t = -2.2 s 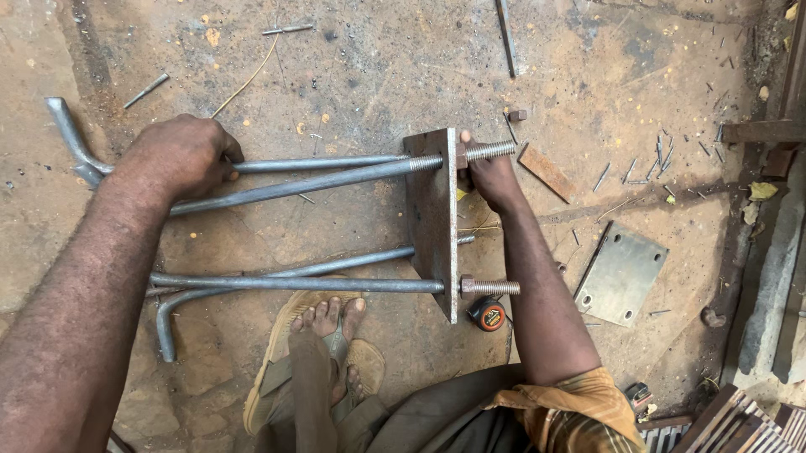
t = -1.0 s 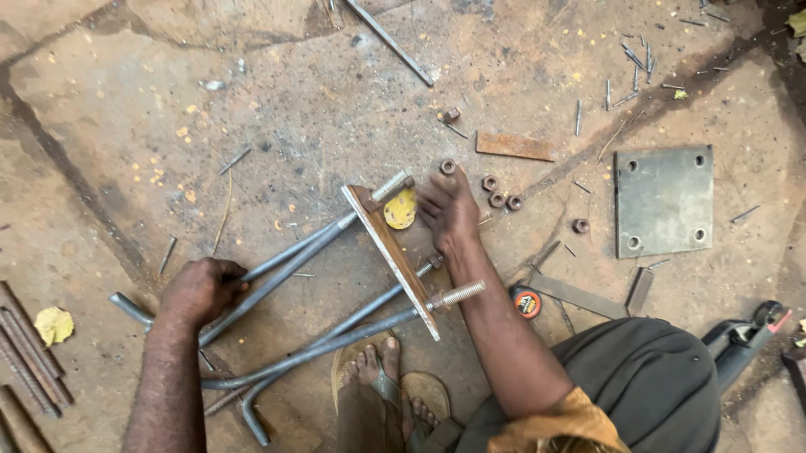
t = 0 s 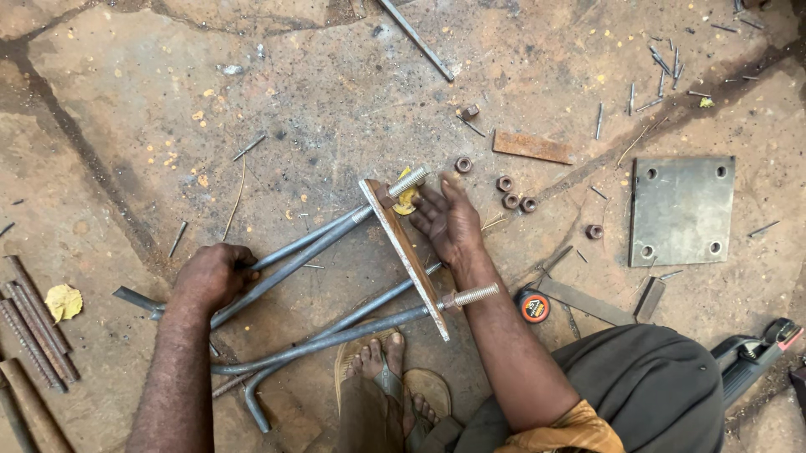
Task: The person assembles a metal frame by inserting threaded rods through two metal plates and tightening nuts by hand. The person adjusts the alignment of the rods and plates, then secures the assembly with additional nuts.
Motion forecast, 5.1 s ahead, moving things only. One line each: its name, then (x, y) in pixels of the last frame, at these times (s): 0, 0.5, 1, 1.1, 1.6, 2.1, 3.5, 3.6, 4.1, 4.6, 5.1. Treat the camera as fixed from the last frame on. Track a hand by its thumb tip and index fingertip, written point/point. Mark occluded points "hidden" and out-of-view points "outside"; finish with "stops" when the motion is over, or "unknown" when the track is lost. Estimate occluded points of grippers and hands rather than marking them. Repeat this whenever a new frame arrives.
right hand: (446, 181)/(440, 175) (468, 175)/(443, 175) (468, 176)/(435, 178) (468, 181)/(441, 180) (463, 172)/(434, 177) (461, 178)/(434, 183) (455, 174)/(429, 183) (456, 173)/(428, 182) (454, 174)/(424, 179) (447, 163)/(417, 175) (446, 172)/(425, 183)

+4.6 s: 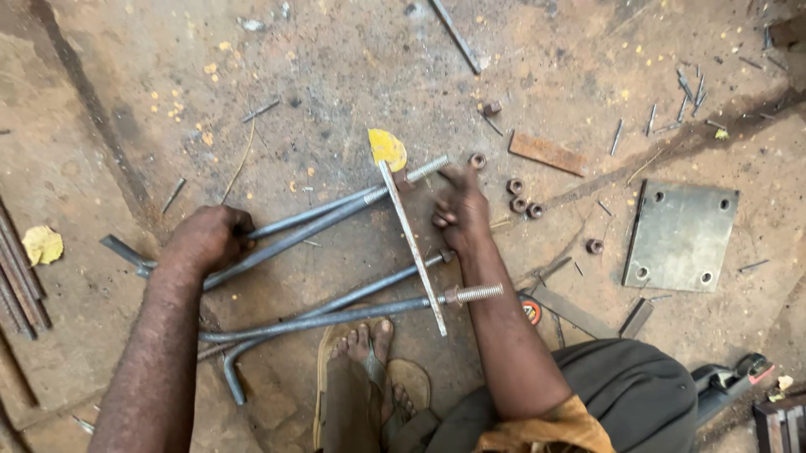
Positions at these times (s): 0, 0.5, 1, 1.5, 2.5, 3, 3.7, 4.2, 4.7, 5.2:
bent threaded steel rod: (275, 226) (274, 223) (275, 228) (256, 243) (256, 243) (256, 243) (252, 238) (255, 234) (259, 237) (262, 239)
orange and black tape measure: (530, 311) (530, 311) (530, 311) (515, 316) (605, 207) (550, 148) (545, 146) (548, 148) (490, 220) (450, 220)
left hand: (248, 243)/(251, 232) (251, 243)/(250, 235) (251, 244)/(252, 234) (257, 233)/(249, 224) (306, 290)/(299, 289) (345, 273)/(340, 251) (216, 241)/(204, 233) (234, 254)/(231, 242) (234, 255)/(233, 244) (239, 255)/(237, 246)
right hand: (472, 153)/(435, 160) (469, 162)/(442, 170) (469, 159)/(448, 168) (512, 337)/(501, 305) (562, 201)/(573, 204) (516, 155)/(531, 149) (514, 158)/(526, 154) (519, 158)/(531, 153) (492, 184)/(474, 189) (455, 175)/(434, 190)

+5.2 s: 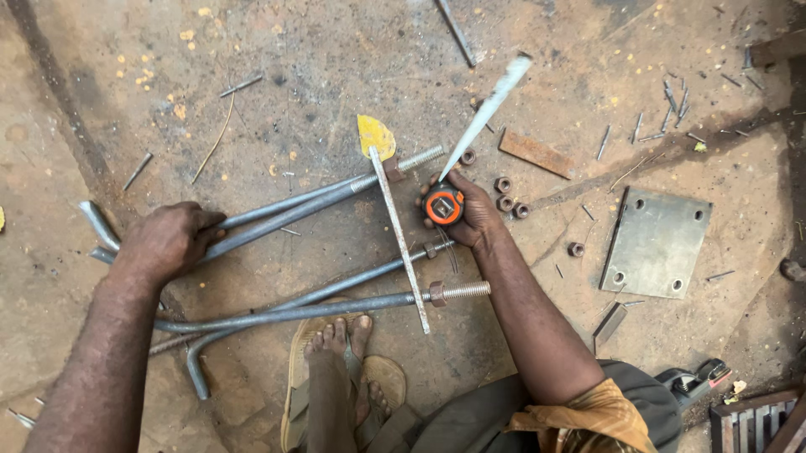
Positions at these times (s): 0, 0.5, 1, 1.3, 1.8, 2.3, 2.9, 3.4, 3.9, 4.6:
orange and black tape measure: (443, 206) (430, 194) (525, 180) (549, 152) (541, 141) (534, 131) (441, 210) (419, 196) (421, 190) (543, 165)
right hand: (449, 163)/(428, 176) (438, 156)/(420, 169) (504, 175)/(507, 178) (517, 156)/(528, 155) (510, 145)/(524, 144) (505, 137)/(520, 134) (444, 171)/(422, 170) (430, 157)/(411, 168) (432, 148)/(413, 161) (515, 165)/(524, 166)

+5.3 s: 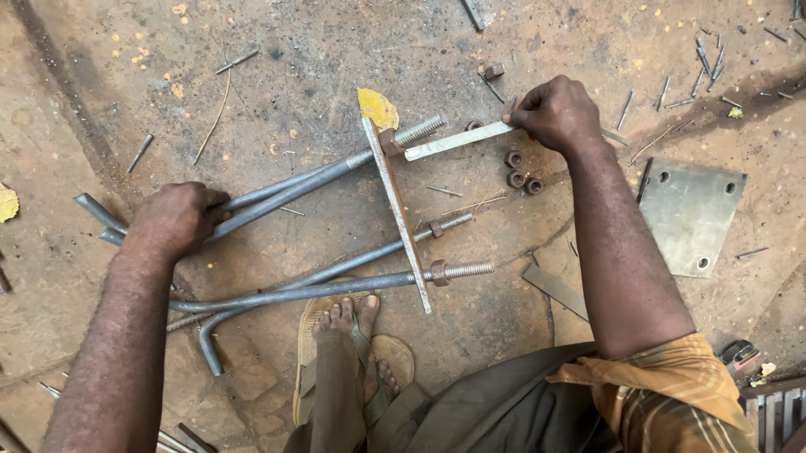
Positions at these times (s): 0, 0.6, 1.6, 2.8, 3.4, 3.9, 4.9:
orange and black tape measure: (539, 112) (541, 100) (428, 179) (544, 107) (543, 107) (543, 104) (549, 196)
right hand: (508, 121)/(522, 115) (511, 107)/(522, 101) (434, 136)/(418, 143) (509, 113)/(526, 112) (508, 114)/(525, 111) (507, 111)/(524, 108) (540, 177)/(548, 181)

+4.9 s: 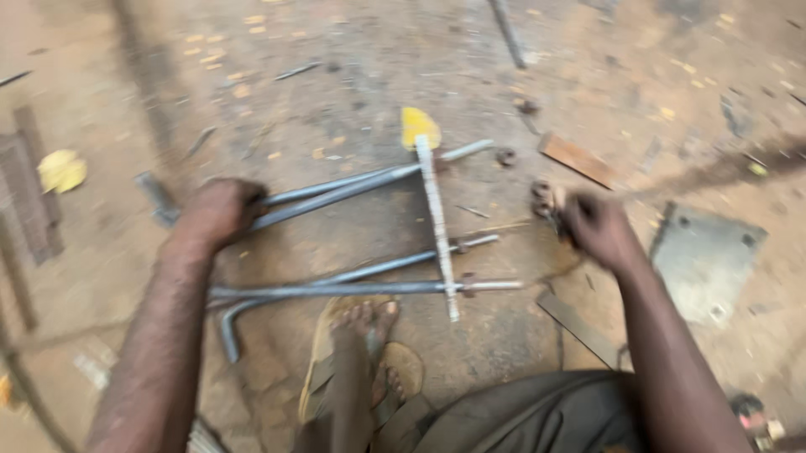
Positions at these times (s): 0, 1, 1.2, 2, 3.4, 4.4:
bent threaded steel rod: (290, 195) (277, 206) stops
orange and black tape measure: (569, 220) (524, 333) stops
grey square plate with four holes: (705, 264) (705, 264) (705, 264) (705, 264) (718, 279) (769, 310)
right hand: (562, 201)/(568, 206) outside/(548, 406) outside outside/(585, 418) (637, 301)/(665, 313) outside/(796, 375)

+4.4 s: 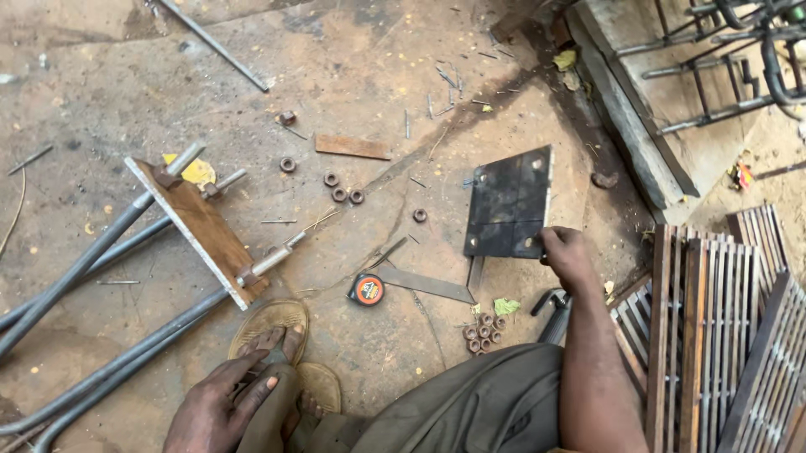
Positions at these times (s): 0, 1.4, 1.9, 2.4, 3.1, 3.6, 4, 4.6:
bent threaded steel rod: (139, 341) (142, 379) (138, 385) (154, 374) (176, 362) (170, 367) (173, 354) (161, 351)
grey square plate with four holes: (509, 204) (493, 210) (373, 191) (280, 199) (264, 198) (271, 199) (251, 208) (271, 196)
left hand: (271, 382)/(262, 349) (142, 397)/(123, 378) (136, 399)/(119, 389) (161, 383)/(147, 378) (178, 373)/(166, 366) (174, 376)/(162, 372) (184, 360)/(165, 364) (172, 357)/(151, 349)
right hand: (546, 229)/(543, 235) (506, 212)/(514, 207) (407, 194)/(411, 189) (320, 199)/(321, 192) (306, 200)/(306, 190) (310, 199)/(309, 190) (290, 213)/(291, 207) (313, 211)/(305, 206)

